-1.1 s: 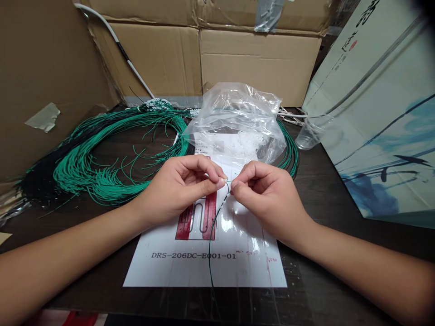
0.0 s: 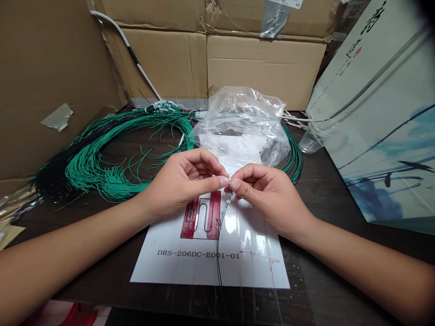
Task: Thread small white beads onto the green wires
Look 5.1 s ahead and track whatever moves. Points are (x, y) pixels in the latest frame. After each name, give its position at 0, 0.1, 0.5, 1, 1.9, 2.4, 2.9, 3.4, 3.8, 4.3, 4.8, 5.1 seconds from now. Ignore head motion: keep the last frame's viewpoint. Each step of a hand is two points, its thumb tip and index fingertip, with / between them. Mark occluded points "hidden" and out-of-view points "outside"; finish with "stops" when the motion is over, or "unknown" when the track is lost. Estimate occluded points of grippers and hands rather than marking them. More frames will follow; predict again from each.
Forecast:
green and black wire pair: (220, 226) (221, 227) (223, 230) (230, 229) (239, 218) (258, 217) (259, 225) (254, 222) (264, 231) (274, 262) (271, 250) (271, 249)
left hand: (230, 183)/(220, 175) (230, 182)/(221, 174) (229, 182)/(223, 178) (227, 176)/(220, 173) (212, 153)/(203, 150) (211, 153)/(205, 146) (219, 165)/(212, 155) (230, 178)/(220, 174) (226, 173)/(224, 168) (250, 152)/(250, 153) (247, 153)/(244, 154) (245, 151)/(251, 155)
right hand: (224, 184)/(232, 186) (224, 187)/(233, 181) (224, 186)/(235, 177) (227, 180)/(227, 188) (228, 185)/(222, 175) (228, 178)/(222, 173) (228, 179)/(225, 179) (227, 178)/(230, 187) (228, 180)/(234, 189) (228, 202)/(229, 207) (229, 190)/(232, 194) (232, 186)/(236, 189)

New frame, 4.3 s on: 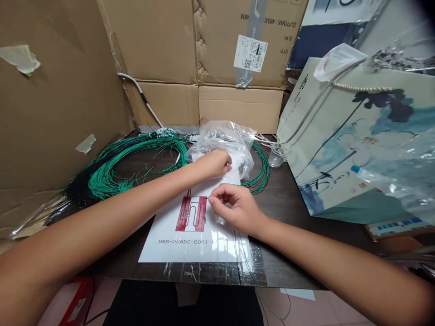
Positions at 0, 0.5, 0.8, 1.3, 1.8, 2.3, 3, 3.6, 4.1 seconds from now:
green and black wire pair: (236, 237) (235, 231) (235, 229) (234, 216) (232, 216) (234, 221) (234, 221) stops
left hand: (231, 167)/(231, 168) (229, 168)/(227, 169) (226, 167)/(232, 170) (215, 181)/(215, 179) (210, 185)/(206, 181) (210, 185)/(207, 180) (212, 186)/(207, 181) (213, 187)/(206, 182) (212, 185)/(202, 185)
right hand: (208, 200)/(210, 204) (210, 193)/(213, 196) (212, 190)/(215, 193) (218, 179)/(220, 185) (215, 187)/(216, 191) (215, 190)/(218, 194) (213, 190)/(218, 194) (215, 191)/(221, 198) (215, 191)/(221, 198)

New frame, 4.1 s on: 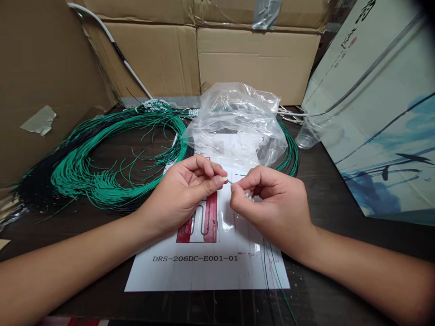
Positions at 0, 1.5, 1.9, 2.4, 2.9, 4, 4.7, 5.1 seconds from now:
green and black wire pair: (267, 244) (259, 234) (249, 226) (251, 226) (224, 232) (219, 232) (233, 230) (228, 226)
left hand: (227, 179)/(209, 179) (232, 183)/(233, 176) (230, 180)/(225, 178) (230, 184)/(226, 182) (230, 191)/(224, 195) (227, 193)/(223, 187) (225, 179)/(225, 181) (219, 164)/(216, 173)
right hand: (231, 188)/(240, 198) (230, 182)/(231, 187) (227, 179)/(230, 184) (228, 178)/(231, 184) (238, 195)/(244, 204) (227, 193)/(231, 198) (223, 181)/(227, 179) (217, 198)/(222, 175)

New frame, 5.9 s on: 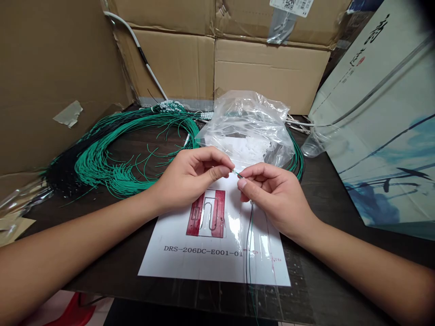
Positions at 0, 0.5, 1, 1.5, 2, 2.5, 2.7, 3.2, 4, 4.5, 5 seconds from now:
green and black wire pair: (249, 223) (249, 221) (245, 218) (240, 211) (245, 210) (251, 212) (253, 211) (246, 217) (249, 219) (249, 220) (249, 223)
left hand: (234, 169)/(233, 170) (236, 170)/(231, 166) (232, 164)/(231, 157) (223, 155)/(226, 150) (224, 160)/(227, 154) (220, 159)/(227, 154) (222, 162)/(228, 159) (221, 166)/(227, 167) (235, 174)/(229, 157) (234, 175)/(228, 162) (230, 175)/(228, 159)
right hand: (234, 185)/(238, 180) (231, 191)/(237, 181) (235, 191)/(233, 174) (232, 187)/(237, 173) (239, 172)/(238, 164) (240, 174)/(241, 169) (240, 174)/(239, 169) (239, 171)/(230, 185) (235, 177)/(232, 187) (234, 180)/(230, 183) (232, 183)/(237, 192)

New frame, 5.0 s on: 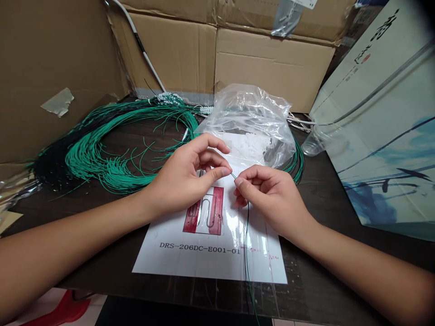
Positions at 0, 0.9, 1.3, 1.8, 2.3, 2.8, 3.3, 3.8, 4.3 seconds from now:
green and black wire pair: (247, 221) (244, 218) (244, 218) (239, 216) (245, 219) (247, 220) (250, 227) stops
left hand: (229, 172)/(228, 155) (228, 170)/(225, 145) (228, 168)/(226, 146) (226, 166)/(224, 143) (233, 175)/(224, 136) (234, 174)/(226, 139) (227, 183)/(233, 152) (229, 180)/(234, 154) (229, 177)/(231, 141)
right hand: (232, 180)/(236, 189) (243, 168)/(232, 177) (245, 180)/(232, 174) (234, 186)/(228, 170) (239, 173)/(236, 183) (235, 178)/(238, 186) (229, 183)/(231, 190) (229, 186)/(235, 192) (234, 177)/(235, 184)

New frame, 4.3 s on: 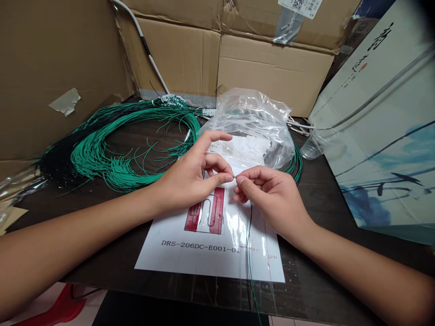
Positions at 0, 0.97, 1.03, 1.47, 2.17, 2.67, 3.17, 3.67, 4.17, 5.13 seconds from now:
green and black wire pair: (250, 225) (252, 231) (253, 231) (260, 241) (257, 232) (261, 226) (257, 230) (257, 239) (258, 238) (260, 242)
left hand: (230, 178)/(233, 142) (224, 182)/(243, 137) (224, 182)/(243, 137) (238, 163)/(251, 135) (251, 161)/(247, 163) (243, 176)/(236, 168) (232, 189)/(233, 186) (236, 188)/(235, 185) (243, 189)/(231, 183) (237, 190)/(233, 186)
right hand: (235, 177)/(236, 184) (233, 183)/(234, 188) (233, 184)/(234, 188) (254, 174)/(250, 178) (264, 158)/(264, 168) (257, 162)/(258, 173) (239, 185)/(243, 190) (239, 186)/(244, 192) (241, 186)/(246, 192) (240, 192)/(245, 195)

